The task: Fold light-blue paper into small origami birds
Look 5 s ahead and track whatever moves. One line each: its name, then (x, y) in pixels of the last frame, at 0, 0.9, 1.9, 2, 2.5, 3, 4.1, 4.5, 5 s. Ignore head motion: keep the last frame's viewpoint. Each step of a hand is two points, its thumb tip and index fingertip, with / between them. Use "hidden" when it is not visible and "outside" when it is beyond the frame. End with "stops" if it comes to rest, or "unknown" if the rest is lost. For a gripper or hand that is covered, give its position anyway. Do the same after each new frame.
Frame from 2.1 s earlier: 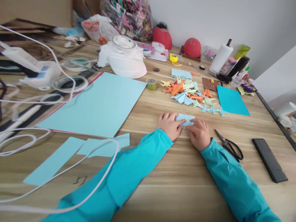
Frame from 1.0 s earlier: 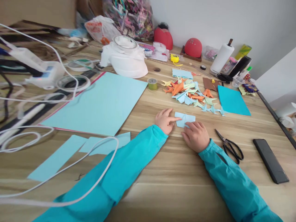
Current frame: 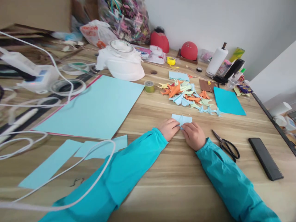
left hand: (180, 128)/(180, 128) (181, 126)/(180, 127) (179, 124)/(180, 124) (179, 125)/(181, 125) (174, 122)/(177, 121) (178, 127)/(178, 128) (181, 128)/(182, 128) (180, 127)/(181, 128) (181, 128)/(181, 131)
right hand: (183, 129)/(180, 128) (183, 126)/(181, 127) (186, 126)/(182, 125) (185, 126)/(181, 125) (191, 125)/(186, 124) (185, 129)/(180, 128) stops

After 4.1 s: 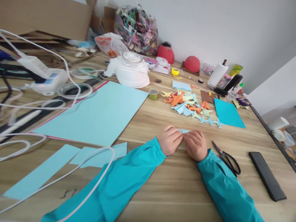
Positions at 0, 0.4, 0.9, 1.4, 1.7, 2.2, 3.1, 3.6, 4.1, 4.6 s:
left hand: (183, 138)/(184, 138) (182, 137)/(183, 138) (183, 139)/(182, 142) (177, 135)/(178, 136) (182, 137)/(182, 139) (180, 136)/(183, 137) (182, 137)/(185, 139) (181, 138)/(184, 139) (181, 139)/(183, 140) (180, 137)/(182, 138)
right hand: (186, 139)/(182, 138) (186, 139)/(182, 138) (186, 141)/(180, 139) (193, 135)/(189, 133) (187, 140)/(181, 138) (189, 138)/(186, 135) (187, 141)/(185, 132) (185, 140)/(181, 138) stops

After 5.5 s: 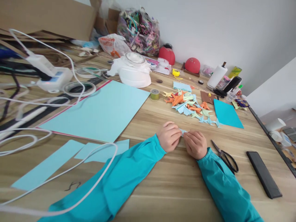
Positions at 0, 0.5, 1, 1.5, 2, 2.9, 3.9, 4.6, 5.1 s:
small light-blue origami paper: (183, 132) (182, 130) (184, 132) (183, 130) (183, 131) (188, 137) (182, 136) (179, 142) (185, 132)
left hand: (179, 136)/(183, 135) (182, 136)/(184, 137) (182, 138)/(183, 140) (179, 134)/(182, 135) (183, 137)/(186, 138) (185, 145)/(188, 145) (182, 128)/(171, 137) (181, 126)/(174, 136) (181, 129)/(178, 128)
right hand: (186, 139)/(181, 137) (186, 138)/(181, 135) (185, 141)/(181, 138) (192, 136)/(188, 133) (186, 146)/(183, 132) (189, 138)/(187, 132) (187, 136)/(188, 139) (183, 140)/(186, 143) (190, 134)/(189, 130)

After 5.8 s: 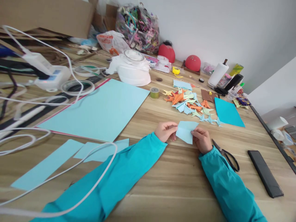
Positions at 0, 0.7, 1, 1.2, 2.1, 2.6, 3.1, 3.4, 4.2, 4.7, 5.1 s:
small light-blue origami paper: (186, 131) (184, 133) (185, 133) (188, 131) (188, 128) (188, 131) (188, 131) (187, 132) (185, 143) (184, 137) (183, 141)
left hand: (181, 129)/(180, 128) (184, 131)/(180, 133) (184, 131)/(180, 133) (180, 134)/(183, 125) (182, 132)/(179, 132) (185, 133)/(178, 128) (184, 130)/(180, 131) (183, 131)/(182, 131) (186, 137)/(184, 139) (187, 134)/(181, 130) (187, 132)/(181, 135)
right hand: (191, 132)/(192, 133) (189, 135)/(187, 131) (190, 133)/(189, 133) (192, 132)/(193, 131) (192, 132)/(191, 134) (187, 134)/(186, 138) (185, 136)/(186, 139) (185, 137)/(187, 142) (185, 136)/(185, 140) (187, 134)/(187, 140) (184, 137)/(183, 141)

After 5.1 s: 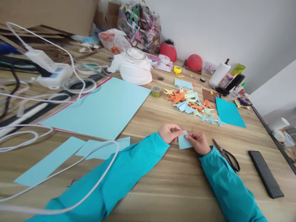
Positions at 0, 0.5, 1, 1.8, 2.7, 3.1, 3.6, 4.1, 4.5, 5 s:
small light-blue origami paper: (185, 141) (186, 144) (185, 143) (191, 134) (189, 137) (191, 135) (191, 135) (191, 135) (187, 136) (185, 134)
left hand: (188, 131)/(183, 134) (190, 136)/(184, 137) (188, 138)/(182, 141) (184, 135)/(182, 138) (185, 137)/(183, 137) (186, 137)/(187, 130) (187, 136)/(187, 131) (186, 137)/(187, 130) (183, 136)/(187, 131) (181, 130)/(185, 128)
right hand: (185, 136)/(185, 140) (188, 132)/(188, 138) (187, 133)/(188, 138) (197, 125)/(194, 130) (190, 130)/(191, 133) (194, 127)/(194, 123) (194, 127)/(192, 123) (194, 127)/(192, 124) (191, 129)/(190, 126) (190, 130)/(190, 129)

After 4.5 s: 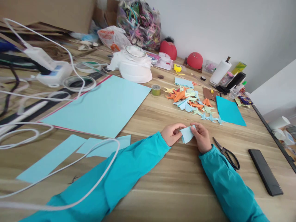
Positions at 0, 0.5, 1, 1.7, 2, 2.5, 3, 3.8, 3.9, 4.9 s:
small light-blue origami paper: (187, 134) (185, 133) (183, 136) (184, 138) (186, 135) (187, 132) (184, 142) (182, 130) (181, 130) (184, 132)
left hand: (184, 134)/(187, 129) (181, 128)/(185, 127) (184, 129)/(185, 132) (186, 130)/(179, 136) (185, 129)/(177, 134) (184, 126)/(175, 132) (187, 135)/(180, 138) (185, 125)/(177, 127) (185, 126)/(180, 124) (183, 128)/(181, 124)
right hand: (192, 127)/(190, 125) (191, 128)/(190, 127) (188, 131)/(188, 132) (188, 131)/(189, 133) (192, 127)/(193, 132) (196, 125)/(191, 135) (188, 131)/(191, 139) (187, 131)/(190, 135) (186, 132)/(190, 136) (189, 129)/(189, 129)

